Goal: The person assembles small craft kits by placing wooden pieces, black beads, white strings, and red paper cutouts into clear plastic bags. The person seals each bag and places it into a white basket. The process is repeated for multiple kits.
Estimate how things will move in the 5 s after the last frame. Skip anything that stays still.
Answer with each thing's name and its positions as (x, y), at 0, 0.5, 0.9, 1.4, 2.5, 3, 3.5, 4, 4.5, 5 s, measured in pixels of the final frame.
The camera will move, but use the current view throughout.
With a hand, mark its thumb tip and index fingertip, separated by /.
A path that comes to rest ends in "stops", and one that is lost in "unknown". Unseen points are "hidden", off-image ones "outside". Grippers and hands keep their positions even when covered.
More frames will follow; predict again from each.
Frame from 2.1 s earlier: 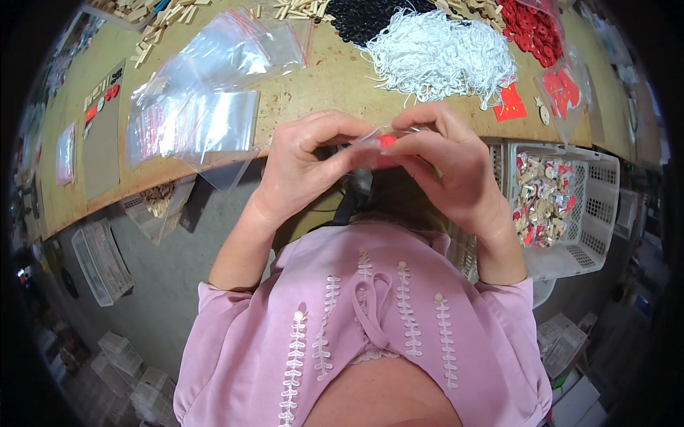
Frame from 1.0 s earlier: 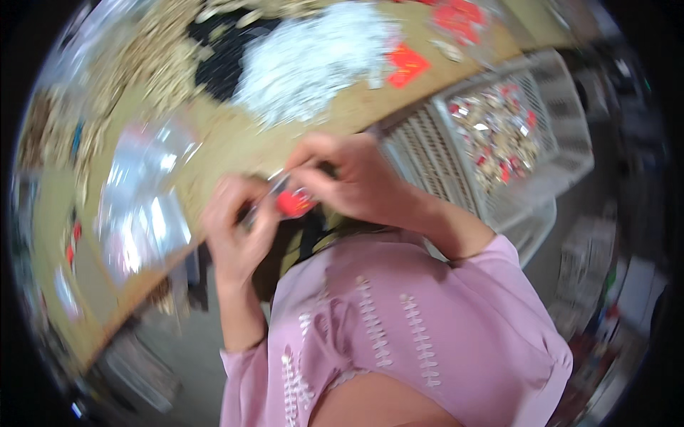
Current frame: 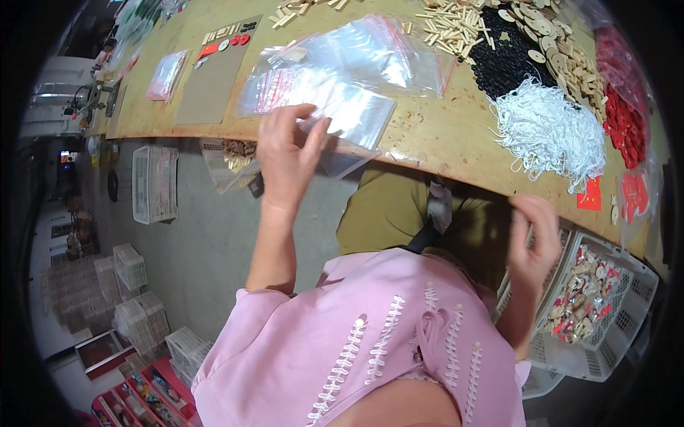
clear zip bag for a new kit: (347, 144) (353, 139) (446, 168) (424, 117) (455, 155) (461, 143) (466, 166) (413, 194) (404, 102) (416, 84)
empty clear zip bag: hidden hidden hidden (404, 107) (424, 119) stops
flat wooden block: hidden hidden hidden hidden hidden hidden hidden hidden (300, 13) (352, 35)
left hand: (326, 125)/(317, 121) (336, 124)/(333, 120) (407, 150)/(400, 108) (398, 89)/(394, 70) (435, 172)/(458, 165) (455, 178)/(455, 166) (453, 192)/(452, 185) (333, 70)/(333, 61) (304, 20)/(297, 15) (399, 59)/(417, 44)
right hand: (521, 213)/(520, 204) (427, 185)/(427, 161) (466, 156)/(446, 146) (482, 165)/(482, 154) (474, 170)/(456, 174) (468, 170)/(465, 181) (494, 173)/(484, 186) (451, 187)/(439, 179) (425, 85)/(413, 74) (434, 83)/(423, 72)

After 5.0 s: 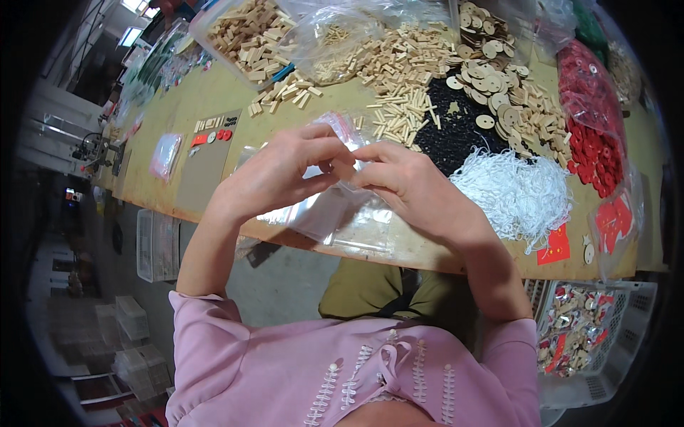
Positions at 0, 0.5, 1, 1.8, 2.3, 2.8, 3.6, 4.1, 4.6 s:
clear zip bag for a new kit: (358, 190) (361, 188) (367, 184) (368, 163) (367, 167) (361, 186) (370, 169) (371, 166) (368, 261)
flat wooden block: (307, 145) (374, 206) (374, 193) (376, 175) (375, 178) hidden hidden hidden hidden
small wooden piece: hidden hidden (348, 93) (360, 107) (368, 142) hidden hidden hidden hidden
thin wooden sticks: hidden hidden hidden hidden hidden (381, 107) (368, 91) (374, 128) hidden
left hand: (336, 176)/(350, 160) (353, 85)/(352, 71) (343, 100)/(346, 90) (355, 110)/(358, 96) (361, 132)/(365, 119) (380, 105)/(376, 98) (370, 93)/(364, 95) (361, 119)/(361, 120) (432, 143)/(441, 125)
right hand: (370, 189)/(359, 182) (370, 177)/(364, 171) (373, 174)/(368, 171) (390, 155)/(386, 150) (387, 163)/(382, 157) (373, 183)/(368, 179) (390, 153)/(387, 148) (392, 155)/(388, 149) (394, 280)/(386, 269)

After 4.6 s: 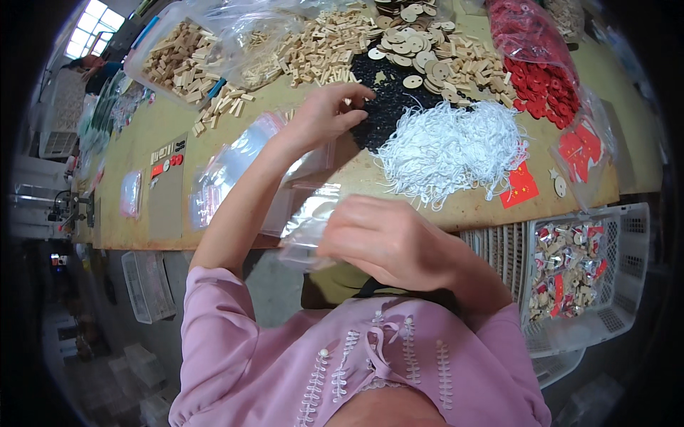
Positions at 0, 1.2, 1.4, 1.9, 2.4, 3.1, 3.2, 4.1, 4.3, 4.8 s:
clear zip bag for a new kit: (310, 241) (374, 260) (373, 260) (364, 262) (369, 261) (408, 217) (405, 216) (404, 207) (438, 209) (457, 210)
handful of black beads: (370, 105) (368, 108) (366, 116) (359, 122) (361, 121) (360, 160) (360, 167) hidden hidden (460, 225)
left hand: (364, 116)/(370, 96) (343, 90)/(380, 97) (345, 100)/(378, 104) (343, 114)/(371, 111) (354, 110)/(369, 109) (350, 122)/(388, 145) (349, 128)/(387, 153) (393, 169)/(403, 177) (400, 91)/(401, 91) (426, 81)/(426, 69)
right hand: (342, 255)/(329, 245) (406, 254)/(404, 252) (403, 256)/(399, 251) (395, 257)/(391, 252) (399, 258)/(396, 252) (429, 230)/(424, 222) (428, 228)/(422, 220) (411, 221)/(411, 210) (459, 219)/(456, 211) (476, 213)/(476, 206)

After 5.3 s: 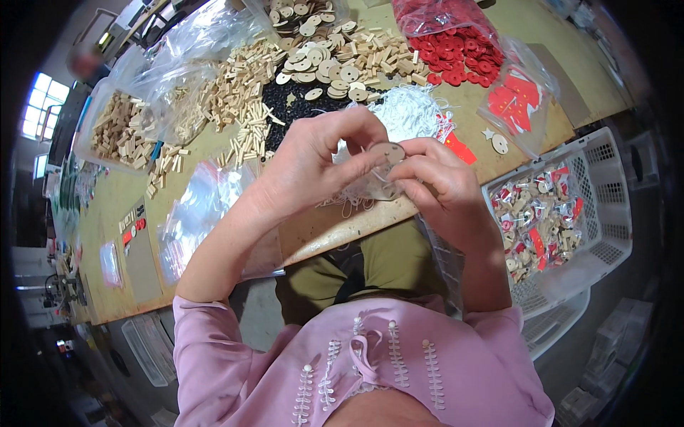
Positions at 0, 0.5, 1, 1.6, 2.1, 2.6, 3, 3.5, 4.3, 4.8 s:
clear zip bag for a new kit: (374, 179) (387, 186) (396, 186) (397, 183) (393, 177) (388, 182) (390, 179) (379, 173) (383, 174) (376, 171)
round wooden disc: (387, 154) (388, 199) (399, 199) (399, 196) (394, 188) (388, 193) (391, 192) hidden hidden hidden
short wooden blocks: hidden hidden hidden (391, 70) (379, 94) (385, 191) (387, 189) (381, 189) hidden hidden
short wooden blocks: hidden hidden hidden hidden hidden hidden (394, 73) (381, 132) (381, 182) hidden
left hand: (379, 161)/(378, 147) (371, 81)/(376, 78) (365, 74)/(370, 67) (392, 76)/(390, 72) (378, 87)/(380, 81) (386, 80)/(382, 75) (390, 79)/(391, 74) (379, 128)/(384, 118) (356, 75)/(349, 71) (366, 68)/(368, 56)
right hand: (403, 180)/(397, 175) (417, 191)/(407, 186) (426, 187)/(418, 183) (425, 185)/(421, 180) (419, 184)/(413, 177) (411, 191)/(404, 182) (415, 185)/(411, 178) (409, 182)/(404, 176) (408, 182)/(405, 174) (401, 174)/(396, 166)

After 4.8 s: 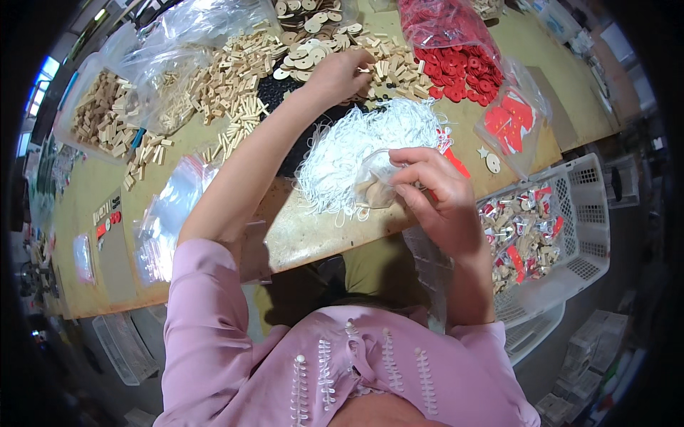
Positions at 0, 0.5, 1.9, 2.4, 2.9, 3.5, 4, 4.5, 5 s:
clear zip bag for a new kit: (376, 183) (378, 185) (394, 178) (408, 185) (402, 189) (353, 230) (363, 229) (316, 179) (347, 207)
short wooden blocks: (364, 70) (376, 87) (407, 167) (416, 179) (411, 180) hidden hidden hidden hidden
red plastic wheel: hidden hidden hidden (436, 90) (438, 126) (351, 234) (361, 239) (317, 181) (306, 187)
red plastic wheel: hidden hidden hidden hidden hidden hidden hidden (441, 94) (358, 186)
left hand: (367, 74)/(370, 62) (370, 94)/(373, 89) (411, 145)/(415, 138) (428, 97)/(430, 89) (434, 121)/(427, 111) (344, 211)/(337, 199) (372, 226)/(362, 223) (308, 142)/(311, 142) (339, 215)/(330, 204)
right hand: (401, 188)/(397, 179) (405, 192)/(400, 185) (420, 185)/(417, 178) (427, 199)/(425, 190) (429, 196)/(426, 189) (384, 215)/(378, 207) (454, 92)/(455, 86) (441, 99)/(437, 89) (377, 191)/(370, 179)

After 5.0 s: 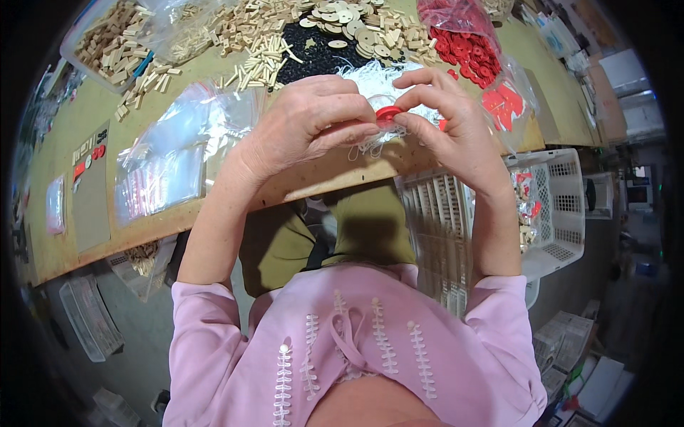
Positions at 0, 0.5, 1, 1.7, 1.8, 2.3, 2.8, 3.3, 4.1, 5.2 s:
clear zip bag for a new kit: (379, 126) (337, 90) (344, 123) (347, 124) (351, 123) (356, 145) (351, 144) (357, 142) (356, 148) (354, 134)
red plastic wheel: (335, 109) (328, 107) (336, 136) hidden hidden hidden hidden hidden hidden hidden
red plastic wheel: (389, 112) (336, 86) (344, 126) hidden hidden hidden hidden hidden hidden hidden
red paper flag cutout: (450, 131) (450, 131) (450, 131) (461, 134) (463, 130) (390, 119) (388, 102) (390, 108) (377, 133) (354, 139)
left hand: (371, 133)/(362, 123) (321, 57)/(321, 75) (337, 106)/(325, 117) (349, 114)/(336, 121) (353, 122)/(340, 126) (364, 143)/(358, 133) (364, 143)/(357, 133) (364, 142)/(354, 130) (365, 142)/(355, 131) (360, 124)/(353, 115)
right hand: (406, 118)/(401, 107) (473, 126)/(473, 123) (448, 159)/(461, 147) (464, 135)/(470, 129) (469, 133)/(473, 128) (400, 115)/(400, 107) (398, 98)/(400, 88) (407, 106)/(404, 100) (390, 132)/(387, 132) (375, 122)/(374, 125)

